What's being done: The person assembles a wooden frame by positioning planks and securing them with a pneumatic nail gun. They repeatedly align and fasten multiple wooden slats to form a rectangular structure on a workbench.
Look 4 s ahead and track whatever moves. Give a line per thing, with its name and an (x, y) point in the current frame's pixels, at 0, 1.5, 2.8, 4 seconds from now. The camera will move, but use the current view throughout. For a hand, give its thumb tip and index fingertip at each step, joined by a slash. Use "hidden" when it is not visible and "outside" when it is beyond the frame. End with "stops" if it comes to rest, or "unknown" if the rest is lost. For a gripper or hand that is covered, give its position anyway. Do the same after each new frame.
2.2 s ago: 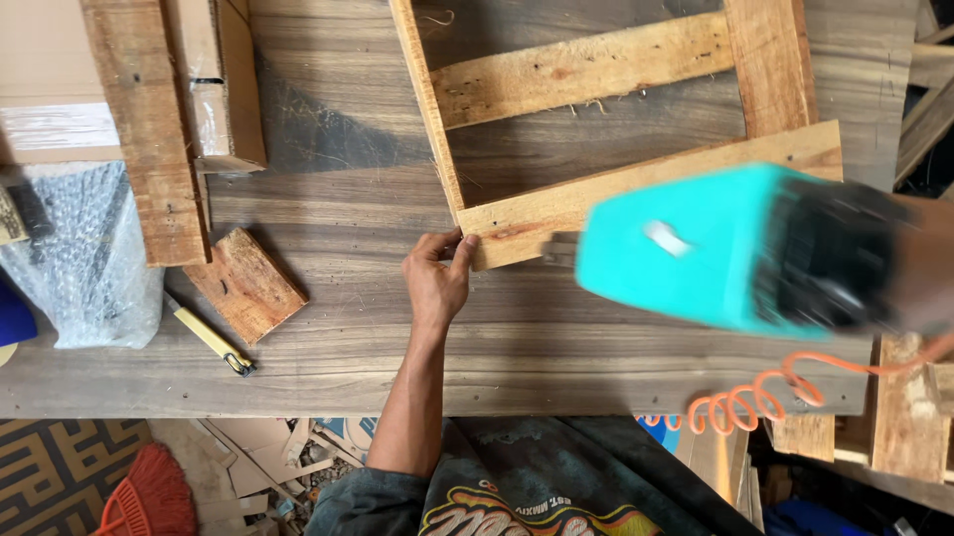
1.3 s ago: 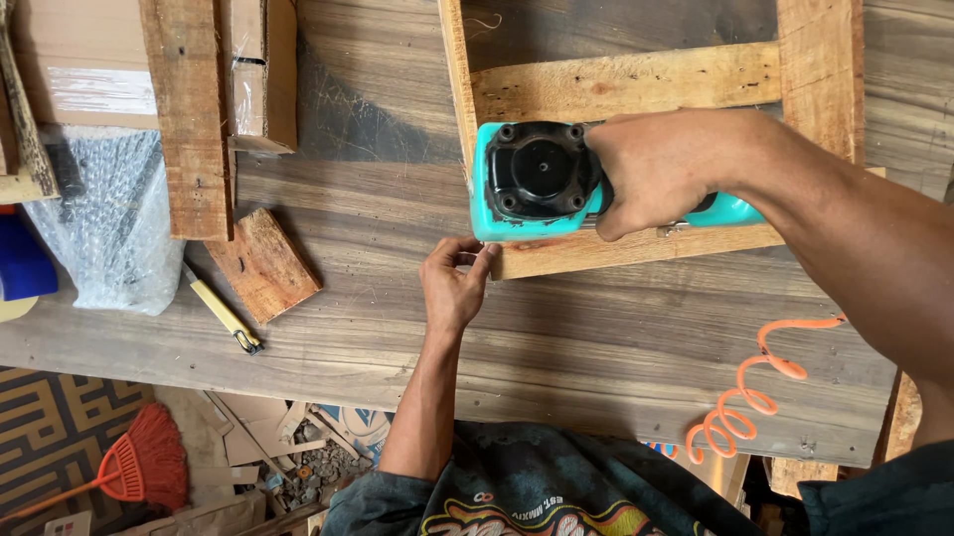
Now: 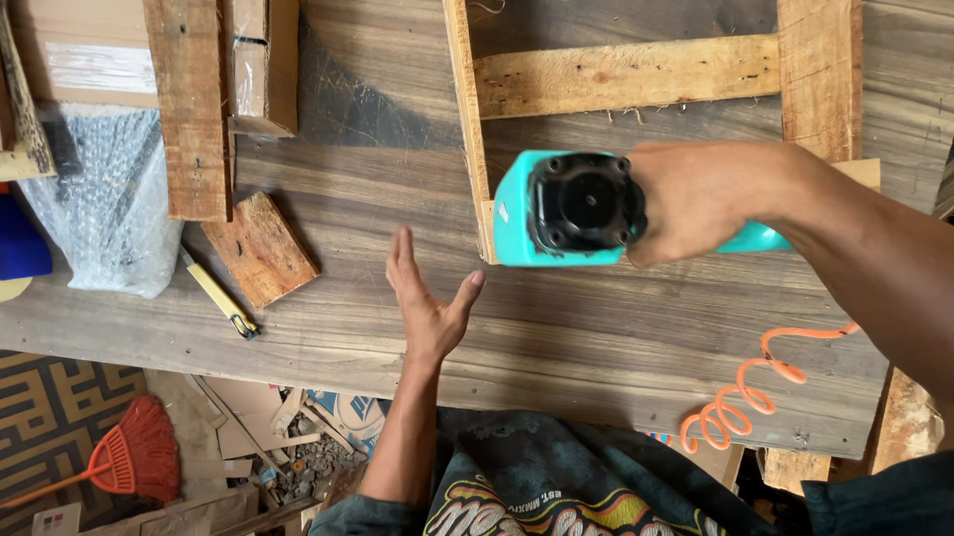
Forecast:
teal pneumatic nail gun: (596, 208) (570, 250) (575, 184) (572, 205)
pale wooden plank: (678, 211) (684, 225) (675, 235) (673, 219)
left hand: (487, 280)/(404, 227) (510, 299)/(487, 218) (502, 256)/(483, 163) (508, 281)/(478, 183)
right hand: (631, 267)/(640, 236) (603, 288)/(614, 256) (601, 246)/(600, 203) (598, 260)/(602, 220)

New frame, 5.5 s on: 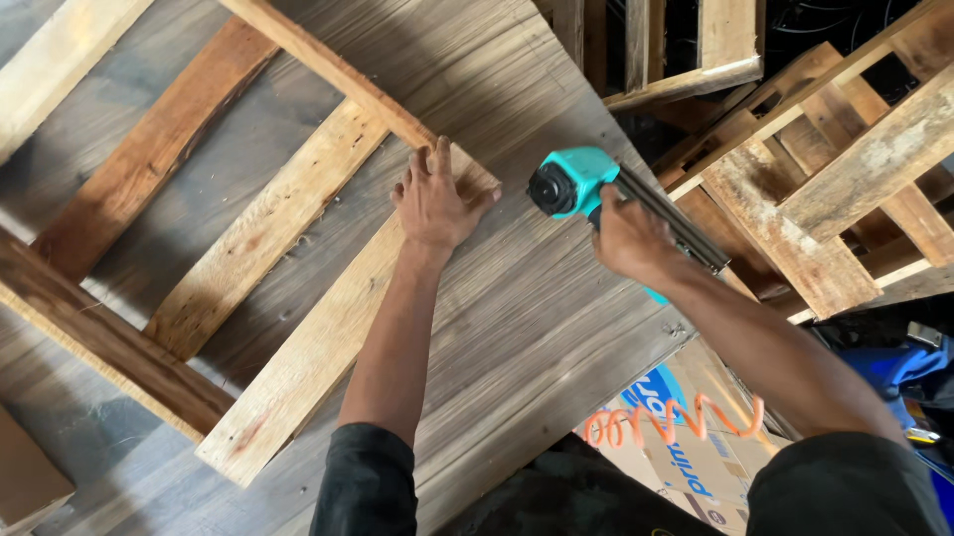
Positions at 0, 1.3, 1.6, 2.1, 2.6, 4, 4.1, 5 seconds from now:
teal pneumatic nail gun: (611, 205) (586, 236) (586, 236) (586, 236) (586, 236) (593, 227) (594, 228) (699, 268)
pale wooden plank: (340, 316) (306, 410) (306, 412) (311, 409) (311, 415) (313, 414) (315, 415) (302, 421)
slatted wooden frame: (253, 223) (255, 285) stops
orange coiled air hose: (671, 421) (641, 350) (641, 350) (641, 350) hidden hidden hidden (672, 371)
left hand: (493, 197)/(446, 138) (469, 340)/(439, 271) (470, 341)/(441, 277) (481, 341)/(445, 278) (479, 341)/(443, 277) (477, 291)/(421, 252) (471, 290)/(422, 247) (448, 291)/(408, 252)
right hand: (592, 235)/(612, 194) (470, 334)/(479, 318) (466, 336)/(481, 320) (472, 332)/(472, 299) (470, 332)/(454, 280) (563, 273)/(598, 215) (569, 270)/(598, 216) (788, 302)/(753, 271)

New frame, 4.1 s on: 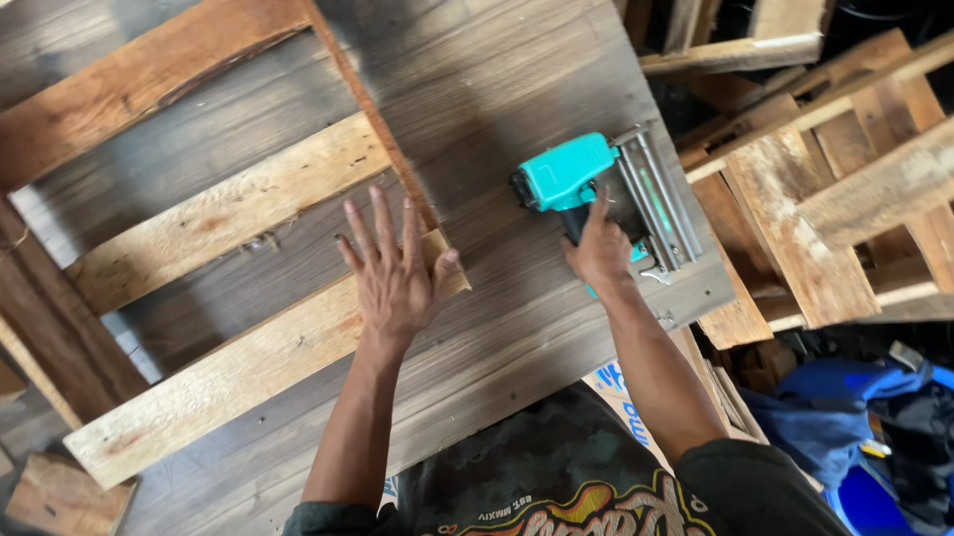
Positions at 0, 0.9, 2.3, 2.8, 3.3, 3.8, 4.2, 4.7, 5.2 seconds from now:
teal pneumatic nail gun: (599, 201) (710, 262) (500, 208) (538, 229) (538, 291) (541, 295) (543, 269) (530, 253) (555, 277)
pale wooden plank: (268, 360) (256, 364) (253, 369) stops
orange coiled air hose: hidden (652, 366) (641, 335) (651, 355) (637, 350) (643, 349) (641, 344) (641, 339) (647, 346)
left hand: (455, 250)/(408, 195) (430, 248)/(390, 199) (416, 258)/(386, 205) stops
right hand: (566, 242)/(607, 188) (794, 316)/(763, 276) (558, 226)/(572, 211) (599, 261)/(615, 232) (589, 294)/(584, 291) (592, 296)/(581, 289) (596, 274)/(594, 265) (580, 260)/(586, 254) (603, 282)/(607, 276)

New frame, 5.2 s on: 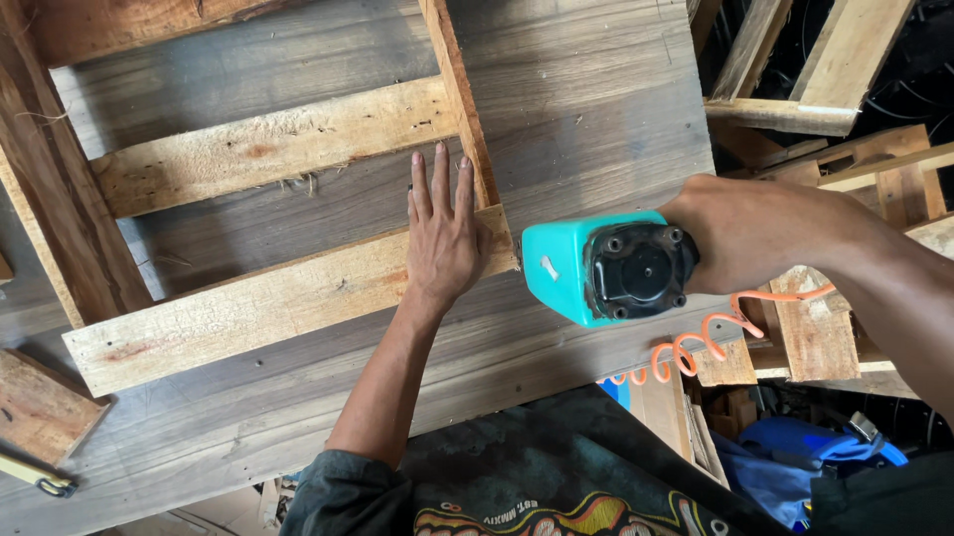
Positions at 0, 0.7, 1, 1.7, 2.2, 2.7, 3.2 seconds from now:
teal pneumatic nail gun: (614, 268) (608, 265) (625, 228) (592, 192) (589, 204) stops
pale wooden plank: (289, 302) (290, 301) (297, 297) (302, 294) (292, 296) (293, 260) (264, 272)
orange coiled air hose: (693, 350) (693, 355) (717, 375) (630, 397) (593, 379) stops
left hand: (478, 226)/(466, 161) (485, 220)/(468, 191) (519, 213)/(473, 213) (505, 207)/(479, 206) (427, 301)/(365, 214) (345, 296)/(297, 217) (95, 344)/outside
right hand: (678, 276)/(683, 271) (664, 288)/(655, 271) (656, 280)/(635, 205) (554, 224)/(570, 165) (462, 303)/(422, 215) (433, 264)/(389, 196) (238, 322)/(185, 256)

